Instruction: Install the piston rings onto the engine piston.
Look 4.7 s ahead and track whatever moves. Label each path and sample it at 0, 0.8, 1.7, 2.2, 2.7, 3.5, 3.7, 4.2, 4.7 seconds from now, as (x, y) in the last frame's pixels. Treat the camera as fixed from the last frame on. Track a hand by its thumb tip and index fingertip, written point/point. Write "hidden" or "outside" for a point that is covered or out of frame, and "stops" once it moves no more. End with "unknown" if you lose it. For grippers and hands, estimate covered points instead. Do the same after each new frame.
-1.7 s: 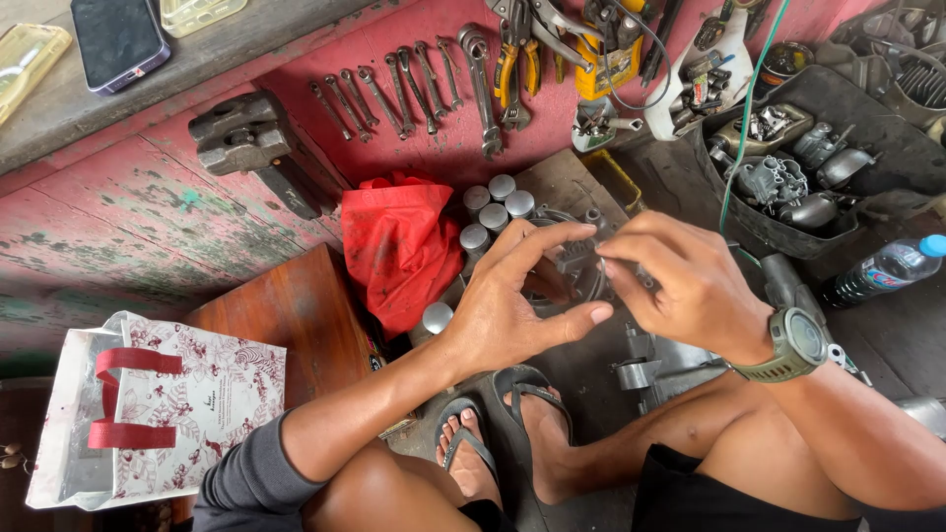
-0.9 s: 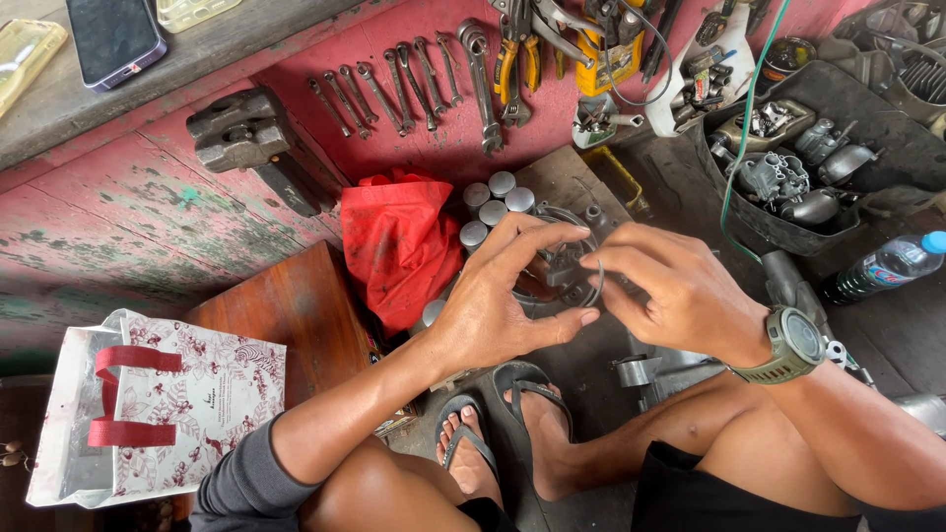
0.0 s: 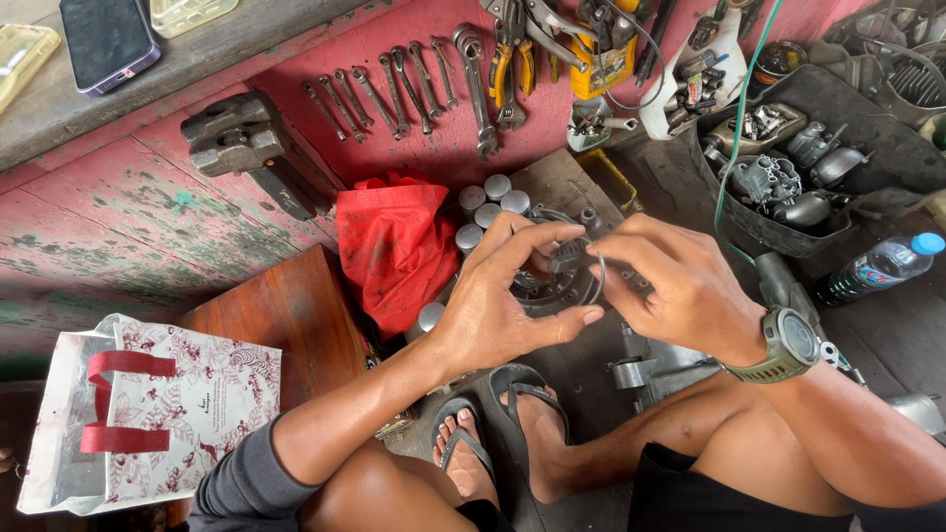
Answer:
thin metal piston ring: (572, 272) (573, 270) (555, 265) (540, 282) (539, 310) (550, 318) (558, 317) (581, 266) (588, 243)
left hand: (594, 316)/(578, 231) (597, 309)/(579, 235) (581, 292)/(568, 230) (567, 312)/(550, 249) (567, 341)/(552, 268) (576, 351)/(563, 282) (586, 347)/(568, 280) (614, 284)/(590, 237) (613, 254)/(595, 223)
right hand: (598, 263)/(596, 251) (602, 254)/(604, 248) (575, 265)/(570, 260) (560, 301)/(558, 298) (559, 315)/(561, 299) (570, 326)/(575, 320) (579, 335)/(589, 335) (604, 281)/(621, 284) (623, 256)/(623, 255)

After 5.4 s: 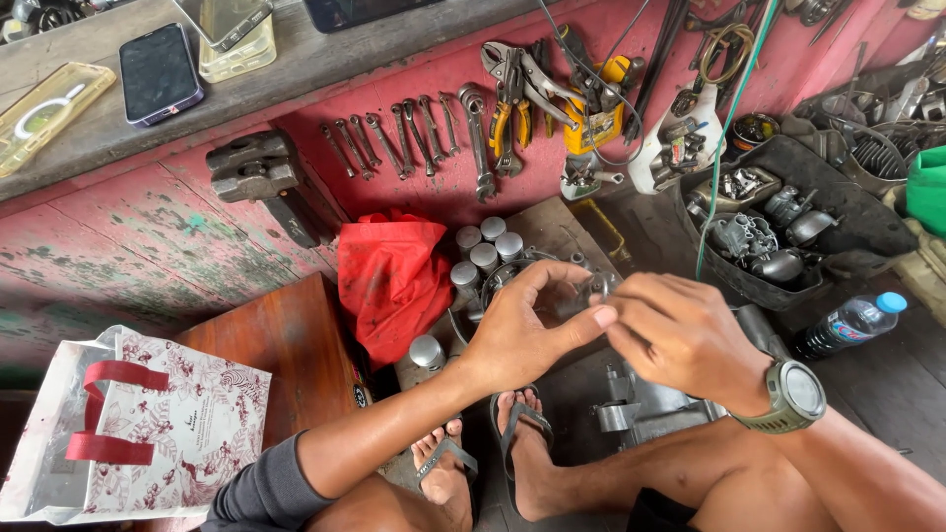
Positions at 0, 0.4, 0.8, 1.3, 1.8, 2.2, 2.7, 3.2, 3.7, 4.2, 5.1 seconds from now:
thin metal piston ring: (588, 293) (594, 297) (596, 296) (599, 294) (604, 304) (606, 305) (614, 307) (608, 309) (608, 315) (602, 322) (598, 327)
left hand: (607, 317)/(586, 277) (620, 332)/(600, 272) (612, 335)/(581, 251) (613, 337)/(581, 244) (619, 349)/(589, 254) (618, 352)/(592, 255) (619, 359)/(593, 252) (617, 353)/(596, 254) (618, 359)/(590, 259) (618, 371)/(605, 275) (618, 363)/(608, 285)
right hand: (600, 309)/(605, 319) (606, 308)/(606, 307) (611, 321)/(597, 310) (615, 330)/(605, 300) (621, 328)/(606, 304) (626, 306)/(618, 285) (625, 308)/(615, 293) (620, 320)/(603, 300) (621, 330)/(606, 310) (619, 324)/(604, 308) (612, 352)/(598, 322)

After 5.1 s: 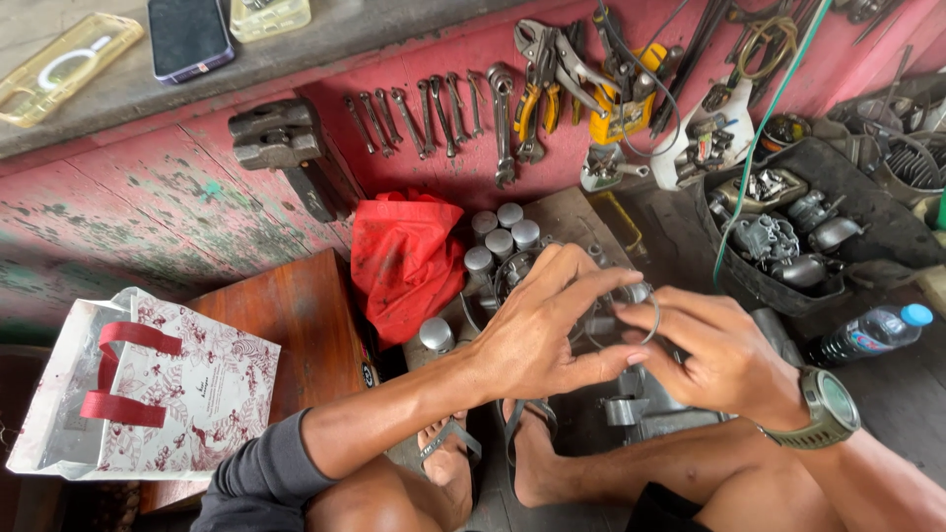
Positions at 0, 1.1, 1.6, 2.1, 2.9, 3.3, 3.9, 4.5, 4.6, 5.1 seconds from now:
thin metal piston ring: (621, 318) (636, 310) stops
left hand: (641, 355)/(636, 274) (637, 367)/(633, 251) (636, 369)/(632, 251) (639, 367)/(632, 251) (643, 363)/(625, 247) (642, 367)/(629, 250) stops
right hand: (632, 344)/(619, 312) (642, 323)/(633, 302) (646, 328)/(634, 305) (639, 329)/(631, 307) (651, 309)/(656, 291) (651, 327)/(647, 309) stops

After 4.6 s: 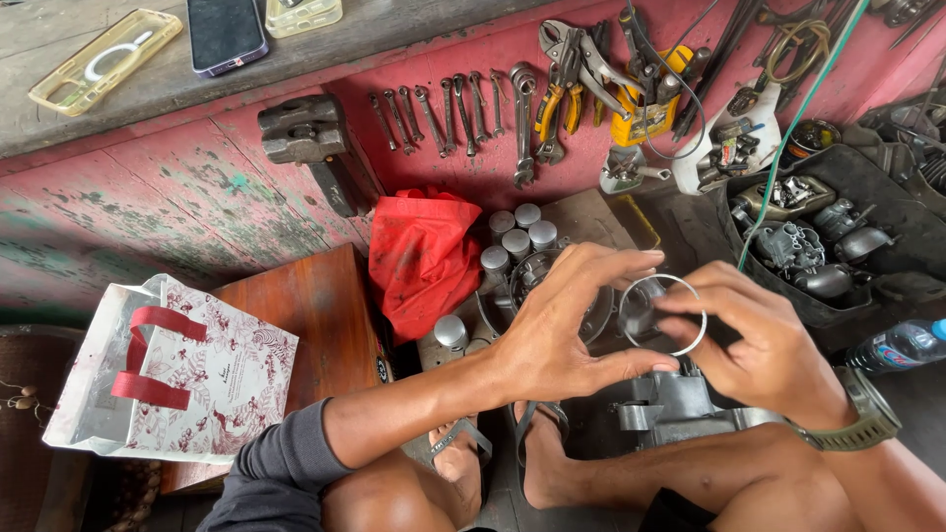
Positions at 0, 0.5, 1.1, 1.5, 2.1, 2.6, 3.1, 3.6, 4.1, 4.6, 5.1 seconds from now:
thin metal piston ring: (662, 315) (659, 315) (658, 313) (662, 316) (660, 318) (656, 309) (658, 313) (654, 307) (652, 305) (653, 298) (653, 285)
left hand: (669, 370)/(653, 258) (666, 369)/(651, 257) (666, 369)/(650, 254) (668, 368)/(654, 260) (667, 373)/(655, 255) (666, 364)/(652, 251) (669, 368)/(655, 263) (668, 358)/(650, 260) (671, 353)/(644, 258) (666, 351)/(639, 261) (665, 329)/(643, 253)
right hand: (668, 324)/(663, 306) (672, 327)/(668, 307) (672, 317)/(672, 302) (662, 314)/(668, 299) (661, 314)/(671, 299) (667, 312)/(681, 295) (673, 297)/(683, 288) (661, 314)/(676, 300) (673, 293)/(688, 282) (674, 303)/(687, 294) (682, 276)/(697, 266)

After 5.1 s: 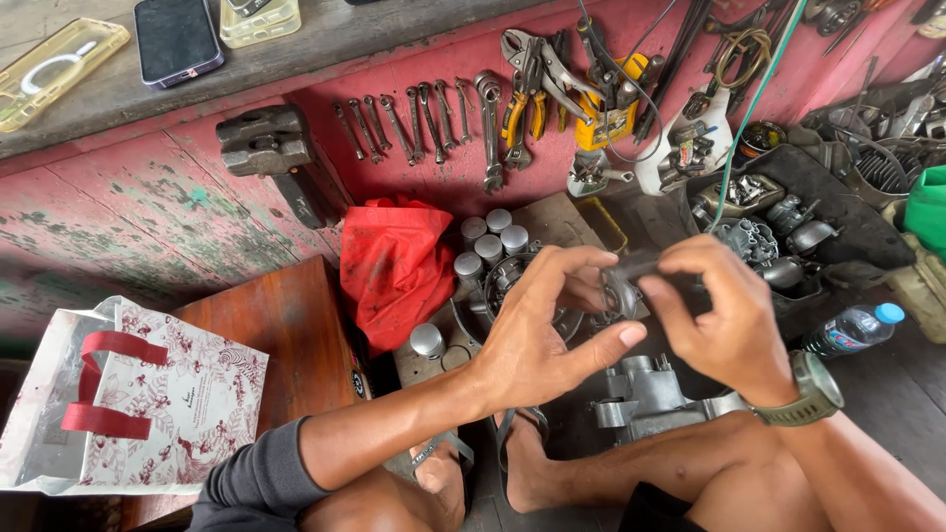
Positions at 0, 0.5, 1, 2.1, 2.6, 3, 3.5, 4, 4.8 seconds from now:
thin metal piston ring: (622, 291) (618, 284) (629, 297) (632, 308) (632, 310) (631, 309) (626, 308) stops
left hand: (636, 335)/(611, 260) (619, 310)/(610, 244) (642, 337)/(630, 252) (642, 348)/(631, 260) (642, 352)/(634, 268) (644, 350)/(635, 264) (642, 353)/(633, 265) (633, 348)/(635, 264) (627, 344)/(643, 263)
right hand: (650, 280)/(663, 270) (645, 290)/(654, 281) (653, 292)/(644, 274) (654, 310)/(635, 295) (666, 295)/(651, 280) (666, 298)/(651, 283) (658, 296)/(644, 285) (664, 300)/(649, 289) (650, 304)/(637, 292)

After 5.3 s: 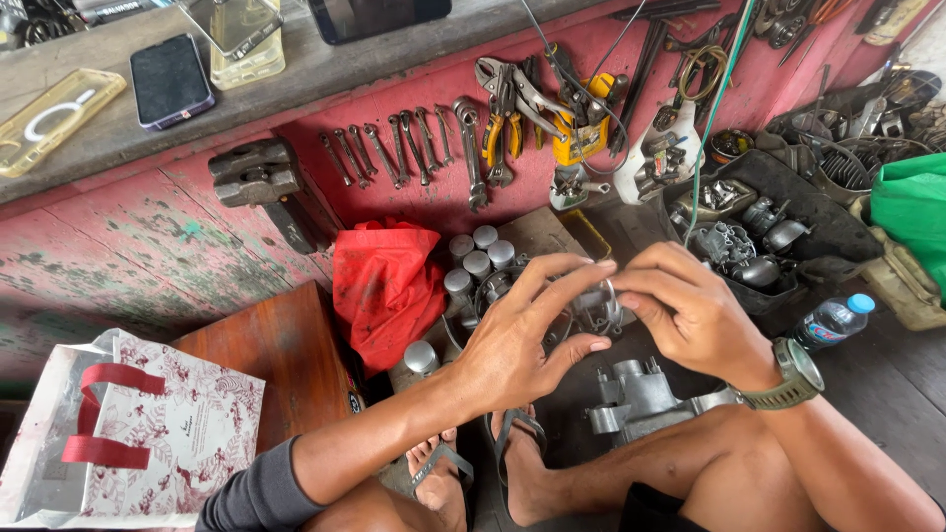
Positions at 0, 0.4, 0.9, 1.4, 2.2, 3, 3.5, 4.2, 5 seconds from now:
left hand: (605, 343)/(604, 266) (610, 342)/(611, 264) (605, 339)/(610, 276) (603, 337)/(617, 277) (613, 347)/(619, 279) (608, 344)/(624, 286) (611, 342)/(623, 277) (597, 336)/(623, 276) (605, 354)/(619, 289)
right hand: (625, 295)/(612, 286) (623, 301)/(605, 298) (630, 291)/(618, 279) (627, 309)/(613, 298) (624, 311)/(610, 296) (633, 299)/(620, 299) (625, 304)/(606, 305) (629, 297)/(612, 299) (625, 306)/(618, 305)

